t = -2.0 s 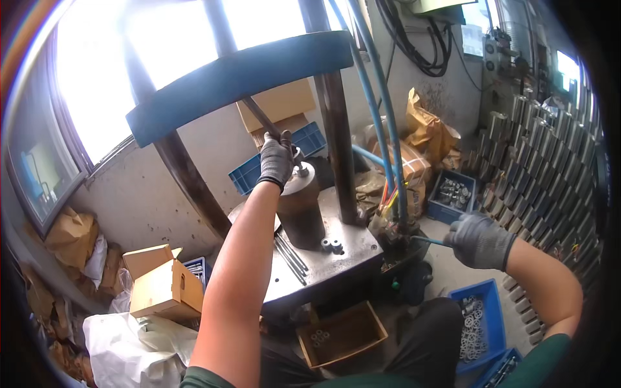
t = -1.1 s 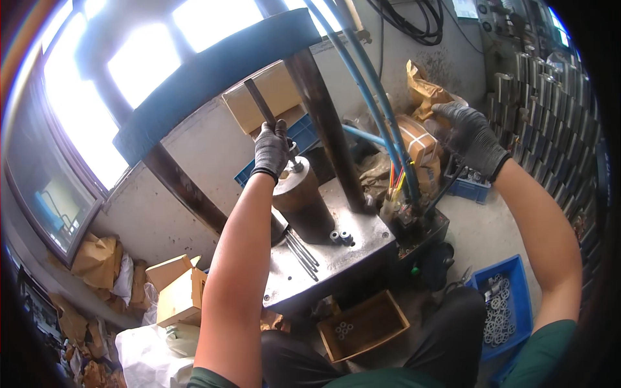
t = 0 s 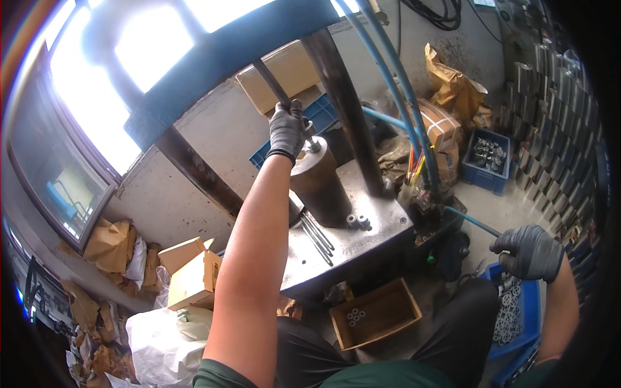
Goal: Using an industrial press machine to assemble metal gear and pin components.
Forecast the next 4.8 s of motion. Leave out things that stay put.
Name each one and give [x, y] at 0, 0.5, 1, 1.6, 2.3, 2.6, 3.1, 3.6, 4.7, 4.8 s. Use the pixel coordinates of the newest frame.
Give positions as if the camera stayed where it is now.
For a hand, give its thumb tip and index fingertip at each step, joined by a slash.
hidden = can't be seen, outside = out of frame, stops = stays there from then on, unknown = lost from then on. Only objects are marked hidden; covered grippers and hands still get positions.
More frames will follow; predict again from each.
blue press lever with ball knob: [478, 224] [480, 228] [483, 231] [482, 230] [480, 226] [475, 191] [470, 172] [482, 205] [487, 217] [487, 217]
dark steel sleeve tube: [273, 84] [272, 84] [276, 84] [275, 83] [276, 83] [279, 84] [286, 86] [314, 225] [343, 245] [343, 245]
steel shaft with gear and collar: [310, 140] [310, 138] [313, 138] [313, 137] [313, 138] [312, 139] [333, 195] [357, 268] [387, 308] [392, 308]
left hand: [298, 98]/[297, 106] [298, 98]/[297, 107] [302, 99]/[301, 108] [302, 100]/[299, 108] [304, 101]/[301, 106] [304, 100]/[302, 107] [307, 107]/[305, 110] [343, 244]/[371, 237] [381, 301]/[387, 293] [380, 302]/[387, 291]
right hand: [503, 259]/[495, 248] [502, 266]/[496, 257] [506, 279]/[500, 271] [507, 276]/[502, 269] [508, 255]/[504, 246] [486, 131]/[484, 123] [464, 98]/[466, 97] [507, 176]/[504, 168] [395, 284]/[375, 289] [398, 282]/[378, 286]

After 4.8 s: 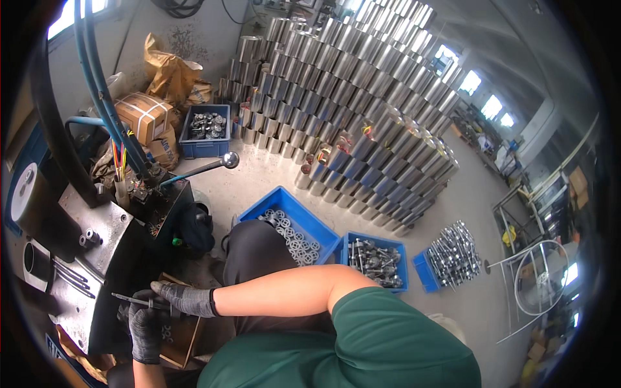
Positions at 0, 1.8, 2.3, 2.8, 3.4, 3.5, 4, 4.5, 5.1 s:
steel shaft with gear and collar: [146, 303] [267, 225] stops
steel shaft pin: [74, 283] [74, 283] [74, 283] [74, 283] [74, 283] [74, 283] [88, 299] [104, 282] [120, 276]
small steel collar ring: hidden hidden hidden hidden hidden hidden [106, 217] [112, 235] [123, 250]
left hand: [152, 306]/[152, 292] [162, 331]/[162, 324] [173, 327]/[171, 318] [179, 323]/[172, 316] [106, 296]/[91, 285] [109, 295]/[95, 284] [117, 302]/[109, 301] [135, 294]/[136, 282] [155, 288]/[155, 279]
right hand: [153, 277]/[140, 292] [340, 257]/[337, 258] [227, 234]/[219, 228] [108, 224]/[99, 222] [106, 234]/[98, 225] [108, 232]/[103, 227] [110, 220]/[105, 213] [112, 233]/[109, 225] [112, 232]/[111, 233]

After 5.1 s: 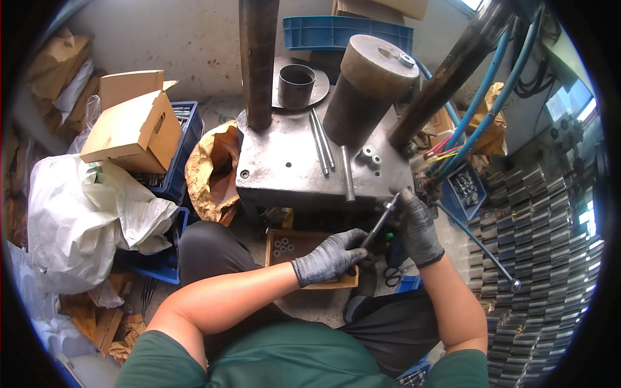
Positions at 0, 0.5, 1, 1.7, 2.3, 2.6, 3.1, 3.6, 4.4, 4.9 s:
left hand: [368, 251]/[370, 243] [367, 252]/[372, 241] [362, 246]/[365, 230] [309, 178]/[312, 166] [298, 174]/[299, 164] [295, 177]/[299, 165] [293, 178]/[301, 164] [292, 175]/[297, 162] [291, 176]/[297, 163] [314, 191]/[321, 180]
right hand: [406, 190]/[396, 184] [391, 204]/[381, 200] [384, 221]/[370, 217] [440, 312]/[434, 314] [413, 342]/[409, 342] [402, 345]/[400, 348] [402, 342]/[403, 340] [397, 342]/[399, 339] [402, 325]/[407, 325] [404, 336]/[403, 337]

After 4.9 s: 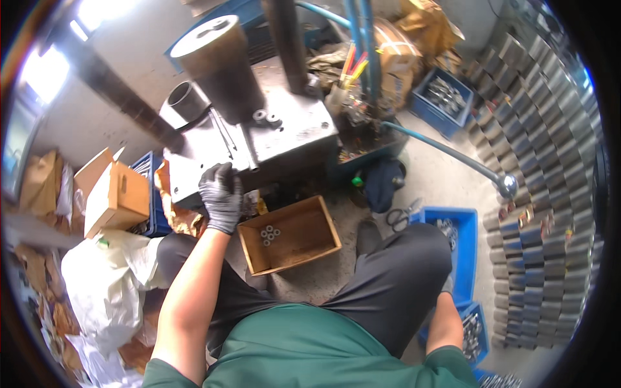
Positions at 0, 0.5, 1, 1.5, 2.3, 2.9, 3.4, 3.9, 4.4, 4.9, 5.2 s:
steel shaft pin: hidden hidden hidden [412, 173] [320, 151] [332, 178] [334, 140] [317, 164] [287, 200] [279, 189] [266, 190]
small steel collar ring: hidden hidden hidden [422, 169] [316, 157] [332, 178] [334, 140] [316, 169] [289, 202] [276, 184] [260, 179]
round perforated metal gear disc: hidden hidden hidden hidden hidden [235, 221] [242, 203] [229, 193] stops
left hand: [233, 176]/[229, 165] [228, 179]/[222, 164] [231, 172]/[224, 161] [301, 203]/[298, 182] [293, 208]/[290, 197] [299, 232]/[303, 207] [268, 198]/[267, 192] [287, 206]/[289, 195] [305, 219]/[307, 214] [293, 199]/[296, 198] [272, 191]/[275, 194]
right hand: [437, 273]/[437, 274] [431, 266]/[431, 266] [463, 256]/[461, 256] [405, 188]/[400, 183] [274, 177]/[272, 174] [278, 199]/[274, 202] [296, 164]/[293, 170] [288, 193]/[294, 198] [337, 190]/[311, 178] [326, 176]/[321, 172] [318, 197]/[319, 190]

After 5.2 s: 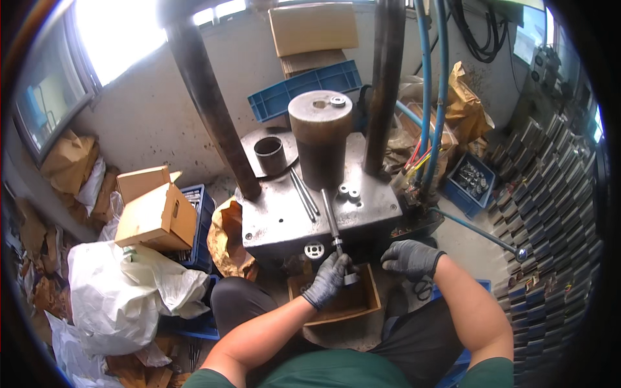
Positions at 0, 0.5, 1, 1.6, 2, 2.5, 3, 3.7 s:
blue press lever with ball knob: [477, 230] [477, 230] [477, 230] [477, 230] [477, 230] [464, 231] [459, 243] [460, 243]
dark steel sleeve tube: [330, 212] [286, 156] [272, 45] [294, 40] [305, 40] [319, 37] [323, 31] [324, 32]
steel shaft pin: [341, 253] [321, 206] [291, 84] [307, 78] [312, 77] [320, 74] stops
small steel collar ring: [338, 242] hidden hidden [307, 71] [311, 71] [320, 69] stops
left hand: [347, 255]/[347, 258] [324, 204]/[326, 198] [303, 83]/[303, 84] [320, 83]/[315, 82] [322, 87]/[319, 83] [330, 84]/[324, 81] [331, 78]/[326, 75] [332, 80]/[326, 75]
right hand: [386, 265]/[385, 260] [374, 270]/[372, 266] [360, 266]/[354, 262] [363, 279]/[357, 271] [399, 274]/[393, 260] [486, 270]/[483, 259] [475, 294]/[479, 290] [478, 290]/[484, 288]

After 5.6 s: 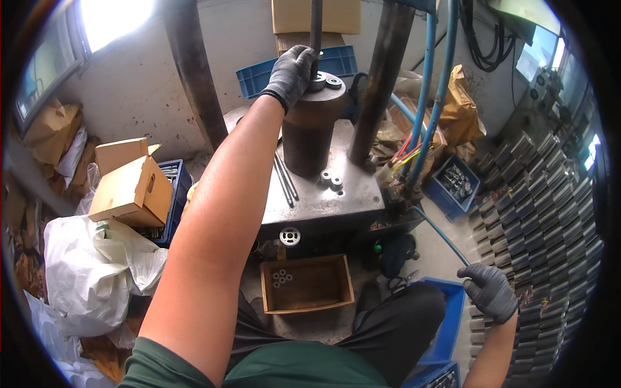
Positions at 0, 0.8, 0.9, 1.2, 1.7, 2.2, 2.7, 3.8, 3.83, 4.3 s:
blue press lever with ball knob: [445, 239] [445, 240] [445, 239] [445, 233] [450, 188] [455, 186] [446, 225] [461, 234] stops
left hand: [312, 49]/[316, 54] [310, 52]/[315, 58] [310, 53]/[316, 58] [307, 52]/[316, 57] [311, 52]/[315, 45] [307, 49]/[308, 47] [330, 54]/[319, 58] [329, 55]/[318, 58] stops
right hand: [464, 287]/[461, 279] [465, 286]/[460, 278] [466, 283]/[461, 275] [479, 263]/[476, 253] [489, 118]/[489, 118] [484, 125]/[487, 128] [474, 241]/[477, 229] [348, 175]/[351, 169] [350, 171]/[353, 165] [334, 79]/[336, 71]

